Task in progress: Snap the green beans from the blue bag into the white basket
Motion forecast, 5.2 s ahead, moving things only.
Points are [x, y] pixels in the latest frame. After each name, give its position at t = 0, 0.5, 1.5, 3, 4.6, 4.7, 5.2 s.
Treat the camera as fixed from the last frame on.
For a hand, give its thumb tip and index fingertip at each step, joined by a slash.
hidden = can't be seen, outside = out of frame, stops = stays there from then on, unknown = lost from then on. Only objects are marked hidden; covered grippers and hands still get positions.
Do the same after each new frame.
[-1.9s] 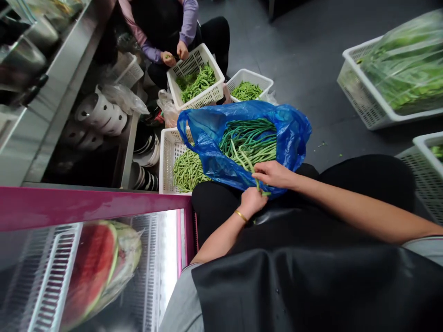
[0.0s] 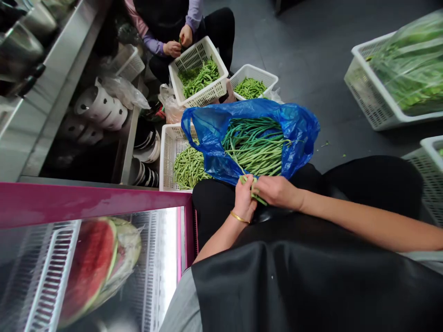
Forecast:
handful of snapped green beans: [252, 189] [248, 188] [269, 196] [256, 184] [260, 188] [261, 189] [259, 179]
long green bean: hidden hidden [286, 170] [275, 191] hidden hidden hidden
left hand: [253, 173]/[250, 177] [254, 172]/[250, 177] [288, 191]/[288, 191] [263, 172]/[258, 175] [272, 182]/[276, 174] [275, 187]/[278, 180] [264, 164]/[266, 165]
right hand: [253, 191]/[254, 192] [278, 144]/[284, 142] [292, 167]/[287, 166] [271, 188]/[273, 187] [269, 159]/[264, 155] [239, 157]/[235, 151] [278, 173]/[280, 177]

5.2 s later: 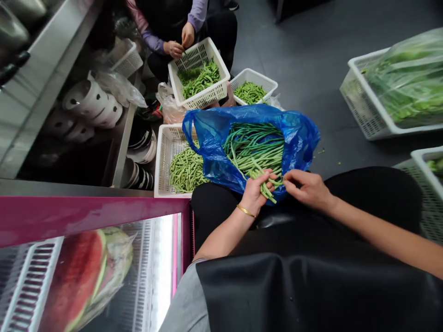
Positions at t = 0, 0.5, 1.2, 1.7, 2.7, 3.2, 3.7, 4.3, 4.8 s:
handful of snapped green beans: [264, 186] [278, 204] [268, 202] [282, 202] [261, 182] [266, 172] [273, 184] [269, 197] [266, 192]
pair of long green beans: hidden hidden hidden hidden hidden [261, 153] [281, 162] [284, 185] [281, 180]
left hand: [269, 171]/[271, 172] [300, 207]/[295, 204] [285, 204]/[278, 198] [298, 208]/[293, 201] [263, 164]/[264, 165] [277, 165]/[271, 161] [295, 188]/[290, 183] [287, 194]/[288, 196] [271, 180]/[266, 181]
right hand: [285, 182]/[287, 186] [299, 164]/[294, 168] [282, 192]/[273, 187] [289, 177]/[298, 190] [275, 178]/[266, 174] [285, 172]/[284, 181] unknown

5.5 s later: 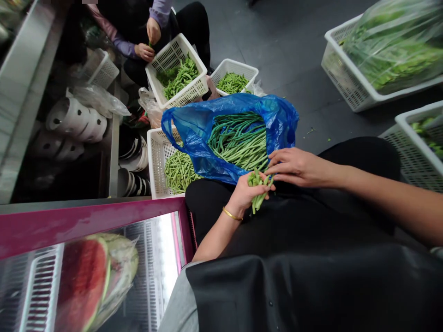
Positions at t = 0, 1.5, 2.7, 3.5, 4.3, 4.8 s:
handful of snapped green beans: hidden hidden hidden [248, 171] [233, 169] [242, 172]
left hand: [274, 190]/[267, 182] [166, 154]/[143, 148] [279, 177]/[279, 170] [261, 168]/[260, 174] [237, 158]/[232, 166] [237, 151]/[247, 154]
right hand: [277, 177]/[267, 174] [264, 155]/[266, 156] unknown

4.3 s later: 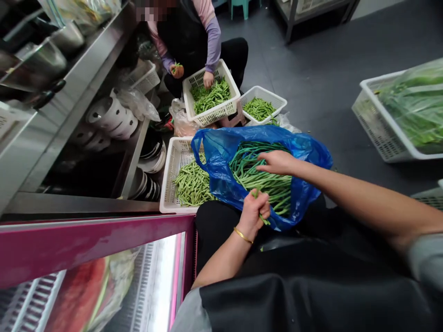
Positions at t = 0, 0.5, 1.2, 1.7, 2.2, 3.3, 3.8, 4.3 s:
handful of snapped green beans: [260, 204] [266, 208] [282, 223] [280, 210] [283, 213] [276, 219] [267, 237] [284, 232]
left hand: [267, 195]/[257, 199] [265, 185]/[274, 189] [293, 216]/[291, 219] [288, 206]/[282, 213] [298, 210]/[290, 216] [284, 204]/[286, 208] [272, 214]/[278, 224] [308, 229]/[301, 230]
right hand: [260, 172]/[261, 168] [287, 184]/[281, 182] [304, 202]/[301, 205] [282, 214]/[289, 217] [296, 222]/[302, 225] [312, 255]/[308, 258] [305, 209]/[303, 212] [308, 226]/[302, 221]

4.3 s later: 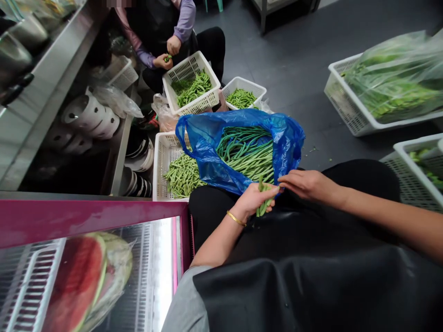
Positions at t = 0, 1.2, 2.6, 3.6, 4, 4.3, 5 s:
handful of snapped green beans: [264, 198] [243, 183] [244, 184] [243, 178] [232, 177] [247, 186] [251, 195]
long green bean: hidden hidden hidden [234, 148] [231, 160] [259, 177] [296, 171]
left hand: [281, 190]/[279, 195] [251, 169]/[257, 174] [256, 174]/[257, 179] [253, 166]/[253, 165] [239, 162]/[240, 166] [251, 166]/[253, 171] [256, 180]/[257, 187]
right hand: [283, 189]/[279, 188] [250, 142]/[252, 144] [236, 165]/[237, 160] [249, 162]/[247, 165] [261, 176]/[262, 181] [267, 185]/[269, 192] [281, 176]/[282, 177]

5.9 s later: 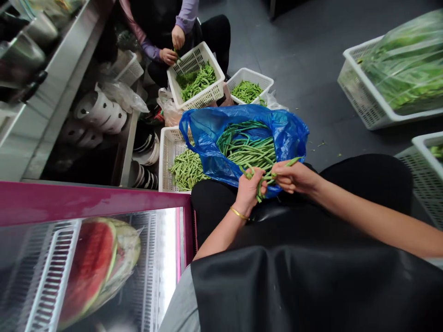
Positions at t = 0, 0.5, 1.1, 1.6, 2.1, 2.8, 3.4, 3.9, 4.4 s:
handful of snapped green beans: [255, 183] [256, 185] [231, 178] [235, 178] [246, 180] [251, 189] [256, 190] [263, 195] [249, 182]
long green bean: [284, 167] [269, 176] hidden hidden hidden hidden hidden hidden hidden
long green bean: hidden hidden hidden [241, 122] [261, 181] [266, 164] [270, 178] hidden hidden
left hand: [258, 169]/[259, 173] [270, 184]/[262, 187] [235, 171]/[240, 173] [247, 168]/[247, 170] [256, 168]/[253, 172] [267, 184]/[266, 189] [265, 176]/[265, 180] [280, 189]/[274, 191] [254, 175]/[251, 171]
right hand: [273, 172]/[277, 178] [268, 186]/[271, 182] [275, 187]/[290, 188] [246, 134]/[251, 137] [259, 173]/[266, 182] [290, 190]/[285, 184] [264, 183]/[264, 185] [276, 190]/[286, 193] [275, 153]/[275, 155]

